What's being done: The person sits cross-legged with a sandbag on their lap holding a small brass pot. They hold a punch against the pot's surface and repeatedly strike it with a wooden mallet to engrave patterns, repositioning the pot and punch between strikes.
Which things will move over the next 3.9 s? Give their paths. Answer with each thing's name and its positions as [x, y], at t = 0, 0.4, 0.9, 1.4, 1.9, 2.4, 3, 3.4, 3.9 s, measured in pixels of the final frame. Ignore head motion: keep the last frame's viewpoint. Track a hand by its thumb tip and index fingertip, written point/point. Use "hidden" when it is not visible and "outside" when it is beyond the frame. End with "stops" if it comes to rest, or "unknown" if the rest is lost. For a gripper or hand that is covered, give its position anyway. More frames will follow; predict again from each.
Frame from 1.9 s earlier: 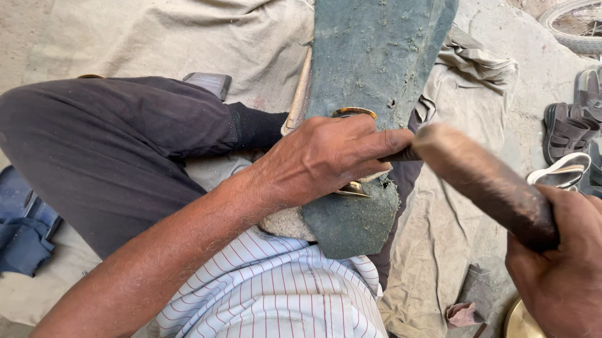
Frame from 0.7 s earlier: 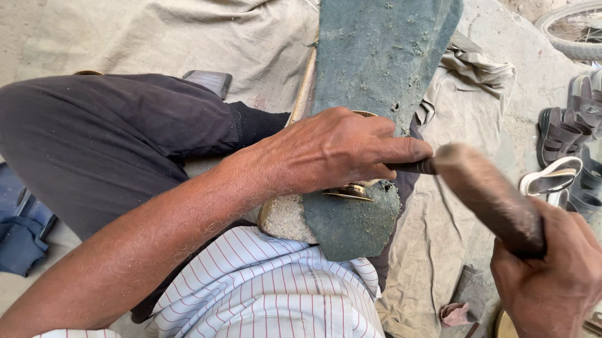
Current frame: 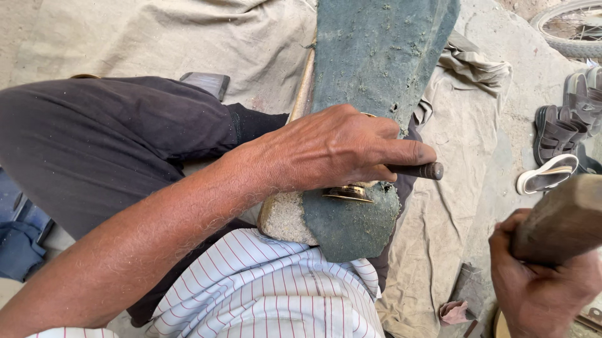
wooden mallet stick: [563, 222] [570, 245] [529, 203] [486, 185] [541, 189] [496, 191] [498, 195] [518, 200] [512, 205]
metal engraving punch: [414, 170] [415, 171] [389, 151] [380, 157] [393, 157] [397, 160] [399, 164] [400, 167] [402, 171]
left hand: [392, 184]/[436, 154] [392, 185]/[435, 156] [380, 173]/[393, 133] [381, 173]/[395, 136] [379, 176]/[406, 140] [381, 176]/[410, 142] [378, 178]/[413, 146] [375, 181]/[415, 148] [380, 179]/[419, 152]
right hand: [505, 233]/[528, 221] [503, 232]/[525, 223] [451, 204]/[482, 188] [528, 226]/[549, 195] [523, 233]/[543, 201] [520, 234]/[541, 202] [512, 227]/[535, 209] [514, 230]/[535, 208] [514, 231]/[529, 221]

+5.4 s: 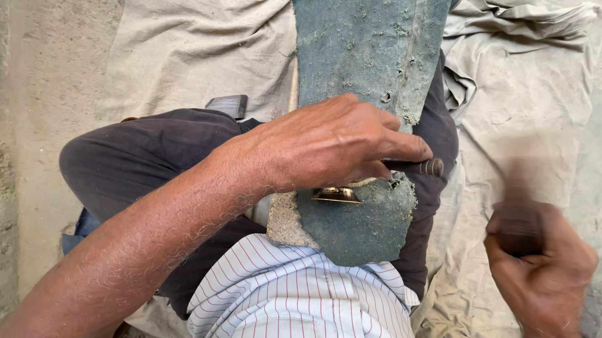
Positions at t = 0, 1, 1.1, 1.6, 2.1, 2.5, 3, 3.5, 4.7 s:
wooden mallet stick: [522, 199] [586, 212] [496, 184] [524, 157] [505, 167] outside [401, 144] [389, 152] [473, 207]
metal engraving punch: [416, 167] [396, 161] [383, 163] [375, 149] [361, 150] [352, 144] [324, 156] [313, 151] [426, 174]
small engraved brass pot: [338, 183] [338, 183] [338, 183] [338, 183] [338, 183] [338, 183] [340, 157] stops
left hand: [390, 183]/[433, 153] [372, 180]/[406, 146] [370, 179]/[404, 147] [363, 170]/[382, 133] [353, 170]/[372, 142] [348, 166]/[357, 132] [320, 172]/[321, 141] [310, 168]/[307, 140] [385, 175]/[424, 156]
right hand: [488, 230]/[503, 212] [520, 224]/[549, 191] [530, 229]/[556, 191] [549, 209]/[571, 176] [548, 212]/[548, 169] [554, 192]/[563, 143] [380, 208]/[383, 176] [370, 214]/[374, 182] [447, 262]/[478, 241]

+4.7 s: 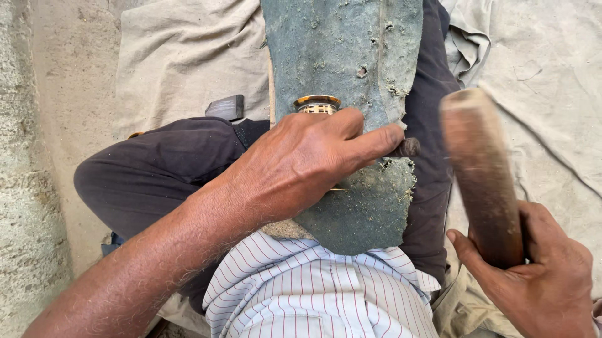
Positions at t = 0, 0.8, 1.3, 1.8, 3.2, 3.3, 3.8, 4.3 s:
wooden mallet stick: [483, 178] [508, 185] [505, 191] [499, 198] [495, 175] [579, 195] [553, 175] [497, 190]
metal engraving punch: [403, 148] [405, 151] [406, 153] [407, 159] [381, 144] [382, 144] [390, 147] [391, 153]
left hand: [360, 155]/[398, 129] [363, 154]/[402, 134] [363, 155]/[405, 137] [360, 149]/[404, 140] [357, 154]/[377, 125] [355, 159]/[380, 126] [361, 163]/[388, 131] [358, 155]/[396, 131]
right hand: [458, 242]/[493, 216] [466, 247]/[488, 238] [464, 242]/[482, 239] [457, 245]/[476, 238] [484, 246]/[506, 238] [494, 235]/[510, 223] [486, 239]/[505, 227] [487, 246]/[509, 239]

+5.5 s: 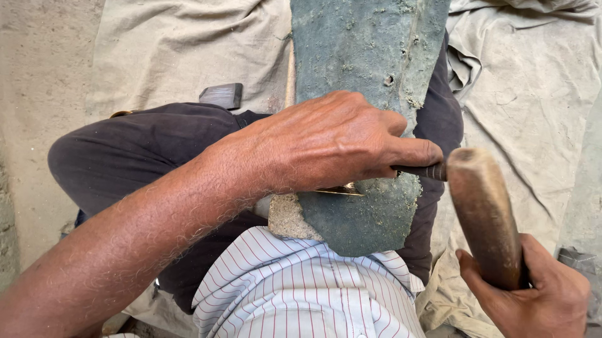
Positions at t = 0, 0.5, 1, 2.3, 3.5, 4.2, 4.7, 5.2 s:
wooden mallet stick: [485, 218] [532, 222] [600, 207] [598, 213] [564, 218] [423, 198] [421, 198] [416, 184]
metal engraving punch: [420, 170] [421, 166] [393, 147] [408, 156] [409, 165] hidden hidden outside
left hand: [395, 176]/[443, 156] [390, 173]/[433, 152] [377, 167]/[400, 127] [380, 170]/[415, 138] [386, 174]/[432, 146] [304, 180]/[317, 168] [313, 151]/[318, 150] [400, 334]/[408, 322]
right hand: [464, 261]/[490, 252] [463, 260]/[489, 251] [499, 246]/[525, 239] [490, 243]/[517, 238] [518, 257]/[541, 260] [407, 221]/[416, 205] [404, 215]/[410, 200] [487, 302]/[512, 245]

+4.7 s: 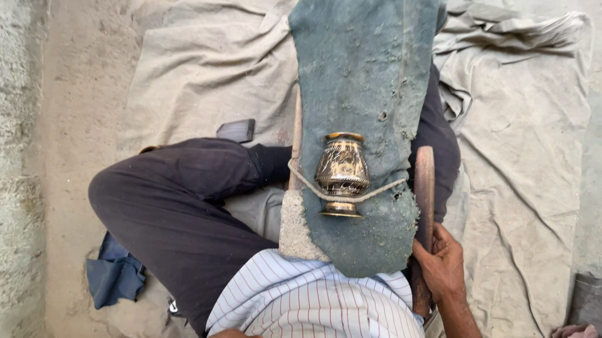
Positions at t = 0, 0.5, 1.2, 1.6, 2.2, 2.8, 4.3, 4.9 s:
wooden mallet stick: [424, 221] [415, 207] [415, 207] [415, 207] [415, 207] [415, 207] [448, 227] [550, 253]
metal engraving punch: hidden [378, 337] [320, 225] [320, 228] hidden hidden [323, 143] [338, 159]
thin-framed eyeglasses: hidden [445, 322] [383, 243] [376, 248] hidden hidden hidden hidden
left hand: [319, 177]/[324, 176] [394, 332]/[401, 322] [342, 242]/[341, 232] [338, 245]/[338, 232] [321, 252]/[320, 246] [318, 212]/[320, 204] [335, 167]/[332, 145] [345, 184]/[339, 149]
right hand: [408, 237]/[413, 223] [488, 318]/[506, 262] [418, 244]/[404, 240] [409, 242]/[411, 235] [492, 315]/[510, 297] [472, 312]/[501, 286] [447, 262]/[469, 215] [523, 259]/[541, 221]

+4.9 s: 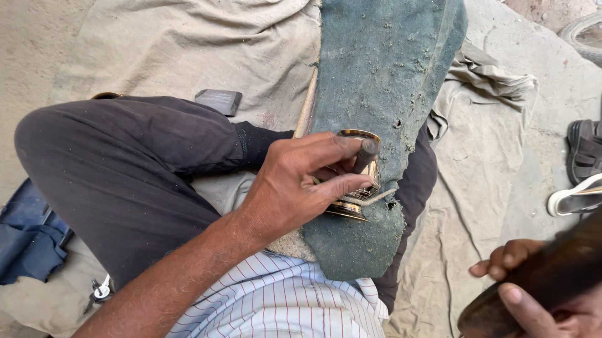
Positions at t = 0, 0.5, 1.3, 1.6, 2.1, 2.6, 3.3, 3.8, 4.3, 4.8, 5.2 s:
wooden mallet stick: [541, 280] [502, 187] [466, 196] [498, 189] [519, 189] [477, 201] [520, 219] [488, 214] [473, 207] [513, 204] [477, 201]
metal engraving punch: [363, 158] [365, 169] [364, 170] [363, 171] [367, 173] [364, 177] [372, 179] [374, 179] [371, 180] [380, 168] [366, 174]
left hand: [365, 185]/[365, 147] [365, 187]/[370, 155] [364, 187]/[366, 156] [364, 191]/[367, 162] [364, 190]/[373, 158] [364, 191]/[376, 165] [365, 192]/[383, 160] [364, 195]/[383, 164] [366, 192]/[383, 165] [375, 186]/[381, 154] [375, 186]/[382, 154]
right hand: [495, 279]/[514, 248] [532, 233]/[554, 193] [556, 223]/[563, 182] [553, 228]/[566, 184] [554, 236]/[571, 198] [545, 245]/[565, 204] [539, 252]/[558, 219] [540, 248]/[564, 221] [529, 245]/[548, 218] [538, 238]/[567, 205] [540, 236]/[562, 202]

